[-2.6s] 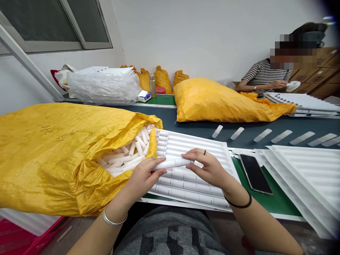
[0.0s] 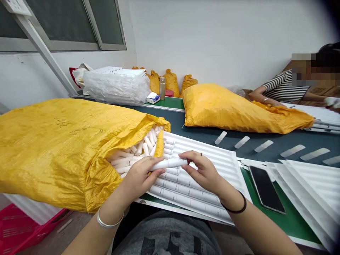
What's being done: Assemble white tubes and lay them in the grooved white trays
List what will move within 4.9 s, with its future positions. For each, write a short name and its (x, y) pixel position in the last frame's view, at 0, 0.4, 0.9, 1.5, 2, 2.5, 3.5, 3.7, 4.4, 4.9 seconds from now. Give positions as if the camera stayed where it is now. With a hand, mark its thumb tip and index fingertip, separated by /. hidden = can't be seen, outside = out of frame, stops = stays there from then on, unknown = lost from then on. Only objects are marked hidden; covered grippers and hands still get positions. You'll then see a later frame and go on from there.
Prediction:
white tube: (167, 164) (179, 169) (174, 163) (208, 132) (214, 132) stops
white tube: hidden hidden hidden hidden (140, 114) (140, 139) (156, 160) (156, 163) (198, 132) (198, 131)
short white tube cap: hidden hidden hidden hidden (169, 141) (179, 154) (175, 165) (176, 170) hidden hidden
left hand: (162, 170)/(165, 159) (167, 173)/(172, 162) (169, 186)/(164, 150) (127, 168)/(128, 164) (145, 159)/(145, 152) (156, 163)/(154, 156) (157, 172)/(165, 162) (163, 177)/(168, 165) (130, 159)/(131, 156) (129, 153)/(123, 146)
right hand: (184, 166)/(178, 156) (185, 166)/(181, 162) (175, 176)/(172, 169) (205, 137)/(212, 140) (173, 143)/(173, 143) (182, 157)/(177, 151) (176, 161)/(174, 167) (174, 177)/(167, 166) (198, 136)/(204, 138) (170, 148)/(169, 146)

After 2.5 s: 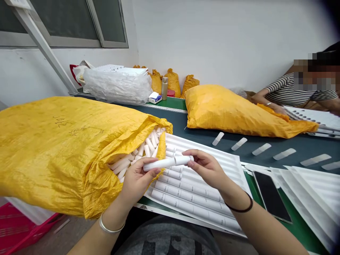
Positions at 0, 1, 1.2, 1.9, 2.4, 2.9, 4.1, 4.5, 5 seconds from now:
white tube: (160, 164) (167, 176) (166, 177) (202, 134) (223, 140) stops
white tube: hidden hidden hidden hidden (130, 153) (151, 164) (201, 133) (221, 138) (221, 138)
white tube: hidden hidden hidden hidden hidden hidden hidden (145, 155) (136, 158)
short white tube cap: (184, 160) (180, 172) (181, 176) hidden hidden hidden hidden hidden hidden
short white tube cap: hidden hidden hidden hidden (170, 146) (174, 160) hidden hidden hidden
left hand: (160, 169)/(157, 161) (161, 179)/(169, 168) (166, 183)/(172, 171) (131, 162)/(132, 159) (131, 157)/(125, 149) (149, 170)/(149, 160) unknown
right hand: (187, 163)/(181, 156) (181, 167)/(179, 172) (179, 184)/(172, 172) (201, 139)/(207, 141) (172, 150)/(171, 148) (174, 166)/(169, 157) (197, 137)/(200, 137) (186, 145)/(186, 148) (170, 162)/(169, 158)

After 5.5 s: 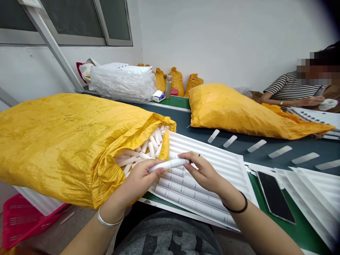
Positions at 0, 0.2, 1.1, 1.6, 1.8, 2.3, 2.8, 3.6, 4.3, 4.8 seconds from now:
white tube: (166, 165) (168, 165) (202, 134) (211, 134) stops
white tube: hidden hidden hidden (144, 143) (148, 143) (165, 158) hidden hidden (207, 133) (214, 135)
short white tube cap: hidden hidden hidden hidden (172, 156) (181, 161) (186, 164) (181, 165) hidden hidden
left hand: (165, 169)/(168, 163) (164, 170)/(167, 162) (138, 159)/(139, 153) (141, 157)/(142, 152) (147, 159)/(146, 151) (152, 158)/(148, 151) (164, 173)/(167, 162) (164, 176)/(170, 165) (131, 164)/(129, 164) (137, 158)/(140, 152)
right hand: (185, 164)/(178, 156) (184, 163)/(178, 158) (197, 138)/(197, 135) (194, 142)/(196, 147) (174, 158)/(174, 159) (183, 162)/(182, 156) (192, 167)/(187, 159) (182, 175)/(177, 161) (204, 138)/(207, 137) (184, 167)/(183, 167)

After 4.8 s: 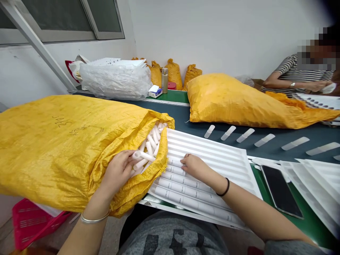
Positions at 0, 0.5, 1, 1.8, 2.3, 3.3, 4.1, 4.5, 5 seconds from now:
white tube: (136, 155) (153, 170) (168, 172) (170, 171) (170, 175) (235, 136) stops
white tube: hidden hidden hidden hidden hidden (142, 153) hidden hidden (201, 128)
short white tube cap: (177, 163) (182, 166) (184, 168) (182, 168) hidden hidden hidden hidden hidden
short white tube cap: hidden hidden hidden hidden hidden (173, 156) (182, 162) (179, 163) hidden
left hand: (134, 161)/(137, 154) (156, 171)/(149, 163) (164, 179)/(168, 168) (161, 180)/(166, 167) (163, 176)/(164, 158) (145, 155)/(137, 145) (159, 172)/(162, 160) (168, 171)/(169, 162) (145, 156)/(149, 155)
right hand: (184, 166)/(184, 166) (186, 171)/(178, 160) (191, 171)/(183, 162) (186, 168)/(181, 162) (182, 168)/(180, 162) (172, 160)/(171, 157) (185, 166)/(181, 157) (178, 169)/(176, 159) (199, 132)/(202, 131)

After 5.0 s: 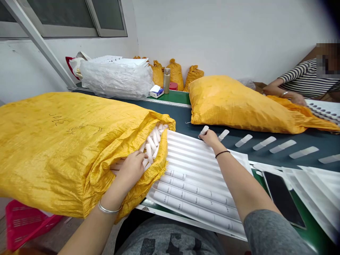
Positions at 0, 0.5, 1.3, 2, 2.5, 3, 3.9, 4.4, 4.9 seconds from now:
white tube: (203, 132) (241, 143) stops
white tube: hidden (155, 146) hidden hidden (182, 142) (214, 140) stops
white tube: hidden hidden hidden hidden hidden hidden (154, 169) (164, 174) (167, 174)
left hand: (144, 159)/(149, 158) (153, 151)/(149, 140) (166, 178)/(165, 152) (159, 176)/(167, 168) (141, 166)/(145, 158) (144, 160)/(142, 162) (151, 166)/(147, 159) (158, 178)/(162, 167) (163, 181)/(166, 166)
right hand: (200, 134)/(203, 133) (187, 161)/(189, 165) (191, 174)/(186, 164) (188, 172)/(185, 165) (185, 147)/(185, 145) (198, 135)/(203, 136) (184, 171)/(177, 161) (188, 170)/(184, 161) (188, 171)/(185, 163)

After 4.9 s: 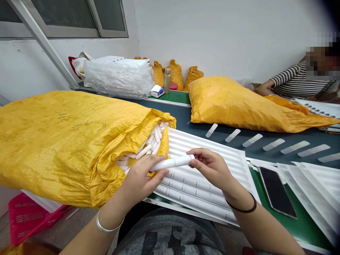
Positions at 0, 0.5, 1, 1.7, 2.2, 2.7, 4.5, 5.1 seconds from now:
white tube: (170, 163) (177, 165) (169, 167) (205, 127) stops
white tube: hidden hidden hidden hidden (159, 155) (172, 160) (198, 127) (203, 129)
short white tube cap: hidden hidden hidden hidden (178, 155) (184, 159) hidden hidden
left hand: (166, 170)/(168, 158) (168, 173)/(176, 160) (168, 170)/(162, 143) (152, 149)/(153, 143) (156, 161)/(162, 151) (165, 167)/(168, 150) (133, 167)/(133, 170) (157, 166)/(161, 156)
right hand: (189, 161)/(186, 155) (188, 165)/(185, 158) (176, 166)/(175, 160) (190, 146)/(190, 150) (178, 159)/(176, 152) (188, 164)/(182, 154) (199, 128)/(204, 127) (181, 170)/(178, 163)

